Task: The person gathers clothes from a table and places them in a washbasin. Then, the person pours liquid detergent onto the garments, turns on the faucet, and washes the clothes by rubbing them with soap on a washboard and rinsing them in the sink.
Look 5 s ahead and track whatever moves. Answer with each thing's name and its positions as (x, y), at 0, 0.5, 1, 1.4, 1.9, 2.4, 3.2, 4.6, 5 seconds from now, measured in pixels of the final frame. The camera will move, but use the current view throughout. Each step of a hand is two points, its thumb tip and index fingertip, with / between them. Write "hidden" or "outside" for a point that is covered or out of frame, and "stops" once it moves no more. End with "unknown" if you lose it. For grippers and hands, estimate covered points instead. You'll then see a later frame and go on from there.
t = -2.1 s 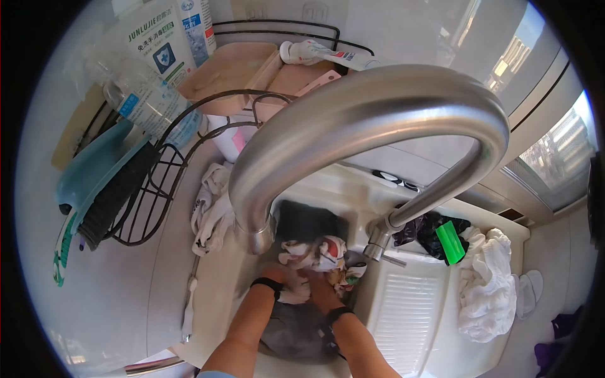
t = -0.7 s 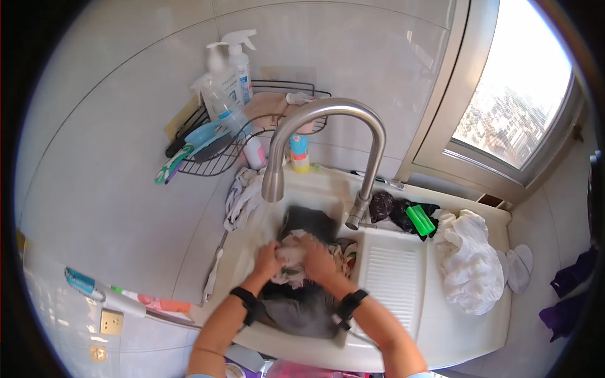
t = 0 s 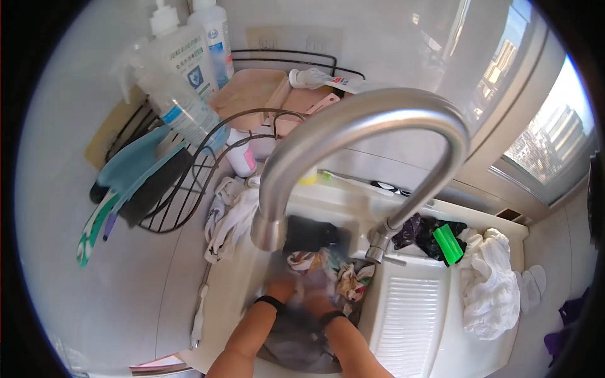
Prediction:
cream patterned garment with orange patches: (312, 272) (321, 308) (302, 331) (329, 331) (336, 340) (345, 318) (281, 331) (505, 307) (499, 317)
cream garment with green and blue leaf print: (354, 281) (354, 281) (354, 281) (354, 281) (354, 281) (354, 281) (354, 281) (320, 303) (312, 309)
left hand: (291, 290)/(290, 281) (348, 329)/(365, 312) (261, 332)/(273, 326) (300, 327)/(324, 322) (315, 329)/(346, 337) (340, 324)/(337, 305) (289, 340)/(287, 321) (317, 321)/(327, 300) (294, 310)/(296, 279)
right hand: (305, 297)/(306, 271) (297, 326)/(296, 296) (319, 335)/(307, 318) (366, 323)/(341, 313) (357, 327)/(340, 321) (374, 311)/(360, 298) (313, 363)/(316, 330) (499, 316)/(510, 307) (462, 361)/(479, 352)

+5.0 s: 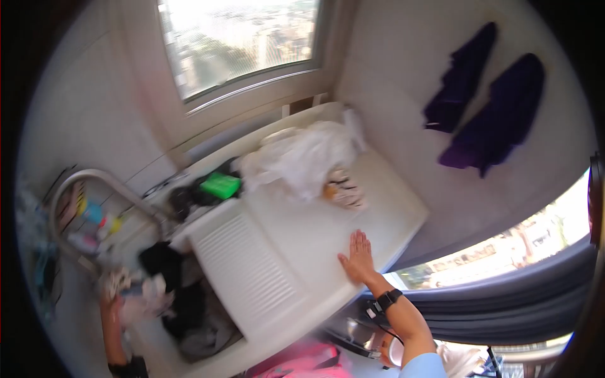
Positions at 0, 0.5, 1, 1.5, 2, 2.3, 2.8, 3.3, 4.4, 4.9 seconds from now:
cream garment with green and blue leaf print: (137, 295) (107, 294) (153, 304) (180, 300) (176, 288) (154, 290) (140, 311) (145, 321) (165, 310) (173, 320)
left hand: (118, 298)/(116, 282) (63, 290)/(62, 275) (143, 303)/(153, 297) (177, 313)/(167, 298) (172, 292)/(167, 285) (148, 295)/(137, 280) (151, 296)/(154, 286) (132, 301)/(132, 296) (151, 305)/(151, 292) (170, 290)/(163, 286)
right hand: (342, 255)/(355, 234) (153, 318)/(148, 284) (146, 325)/(144, 318) (196, 317)/(185, 298) (192, 301)/(187, 286) (175, 292)/(167, 278) (127, 303)/(123, 287) (148, 304)/(139, 290) (163, 264)/(159, 263) (163, 277)/(157, 280)

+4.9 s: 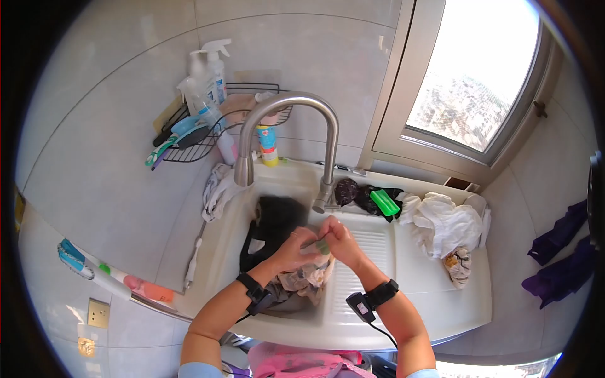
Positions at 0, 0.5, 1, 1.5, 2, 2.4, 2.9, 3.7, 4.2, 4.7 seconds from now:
cream garment with green and blue leaf print: (307, 270) (303, 269) (277, 237) (340, 282) (334, 277) (338, 277) (335, 274) (350, 273) (347, 279) (338, 276)
green soap bar: (384, 202) (384, 202) (384, 202) (384, 202) (379, 196) (337, 275) (373, 260) (380, 203) stops
left hand: (319, 247)/(315, 240) (303, 236)/(306, 237) (243, 186)/(249, 179) (313, 261)/(313, 265) (301, 252)/(308, 254) (307, 263)/(319, 268) (306, 258)/(314, 254) (333, 254)/(339, 256) (345, 258)/(348, 263) (334, 252)/(343, 260)
right hand: (330, 235)/(325, 233) (318, 265)/(322, 262) (304, 278)/(307, 265) (391, 245)/(396, 239) (375, 203)/(387, 185) (336, 282)/(340, 259) (369, 270)/(374, 246) (330, 257)/(329, 260) (347, 259)/(351, 262) (333, 252)/(332, 255)

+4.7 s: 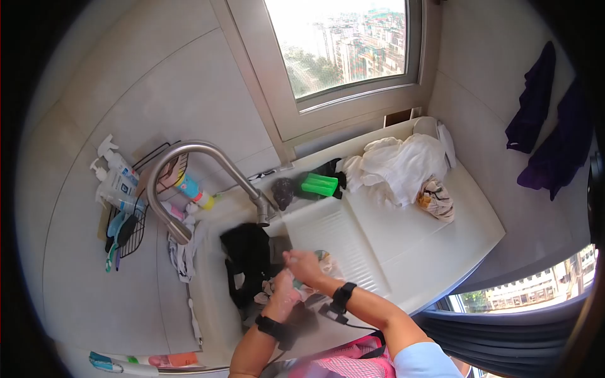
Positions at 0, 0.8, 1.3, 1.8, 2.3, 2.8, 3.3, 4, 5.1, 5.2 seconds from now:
cream garment with green and blue leaf print: (304, 279) (297, 287) (282, 279) (284, 293) (248, 270) (187, 242) (246, 252) (287, 259) (285, 242) (283, 244)
left hand: (290, 258)/(302, 261) (287, 264)/(297, 265) (257, 269)/(266, 260) (274, 262)/(287, 264) (232, 246)/(228, 236) (128, 195)/(128, 183) (190, 254)/(184, 243) (315, 256)/(313, 247) (311, 240)/(309, 229) (309, 247)/(307, 235)
right hand: (284, 261)/(286, 263) (280, 263)/(280, 266) (298, 257)/(307, 257) (265, 266)/(270, 267) (274, 245)/(278, 235) (249, 249)/(250, 242) (305, 227)/(305, 224) (317, 251)/(316, 248) (310, 229)/(313, 227) (306, 234)/(310, 232)

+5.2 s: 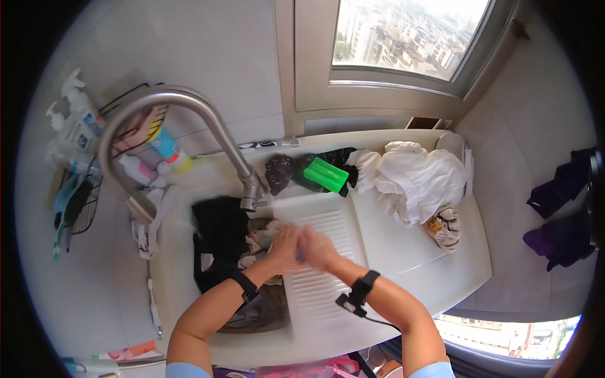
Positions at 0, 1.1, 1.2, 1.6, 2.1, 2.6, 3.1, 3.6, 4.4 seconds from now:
cream garment with green and blue leaf print: (269, 242) (312, 266) (312, 274) (285, 282) (292, 267) (219, 271) (235, 264) (223, 270) (212, 282)
left hand: (300, 250)/(301, 236) (297, 267)/(293, 253) (302, 257)/(302, 248) (304, 277)/(307, 274) (270, 266)/(270, 251) (200, 279)/(189, 267) (228, 278)/(223, 262) (212, 268)/(210, 255) (189, 279)/(211, 276)
right hand: (301, 235)/(306, 234) (352, 264)/(347, 237) (328, 263)/(329, 242) (309, 283)/(312, 280) (312, 236)/(305, 238) (242, 245)/(241, 241) (241, 281)/(238, 258) (231, 285)/(226, 252) (214, 266)/(205, 258)

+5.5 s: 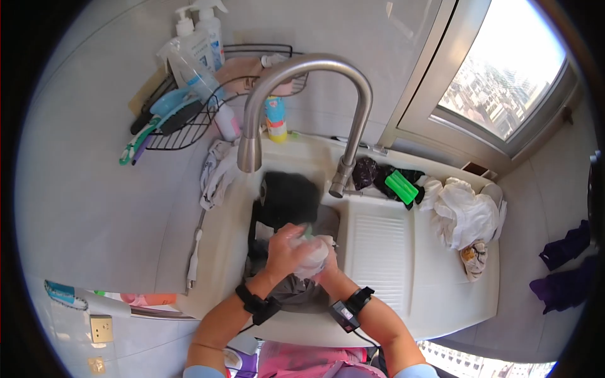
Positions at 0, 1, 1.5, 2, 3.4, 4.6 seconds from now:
cream patterned garment with orange patches: (474, 261) (474, 253) (427, 289) (357, 258) hidden hidden
cream garment with green and blue leaf print: (310, 254) (380, 271) (414, 278) (365, 283) hidden hidden
light gray garment: (327, 222) (327, 222) (327, 222) (327, 222) (327, 222) (282, 188)
left hand: (307, 246)/(305, 232) (368, 273)/(370, 261) (402, 281)/(408, 274) (347, 268)/(350, 256) (284, 283)/(283, 280) (291, 197)/(303, 157)
right hand: (319, 235)/(304, 235) (459, 264)/(478, 249) (440, 308)/(436, 289) (369, 286)/(373, 241) (397, 339)/(394, 339) (314, 243)/(324, 216)

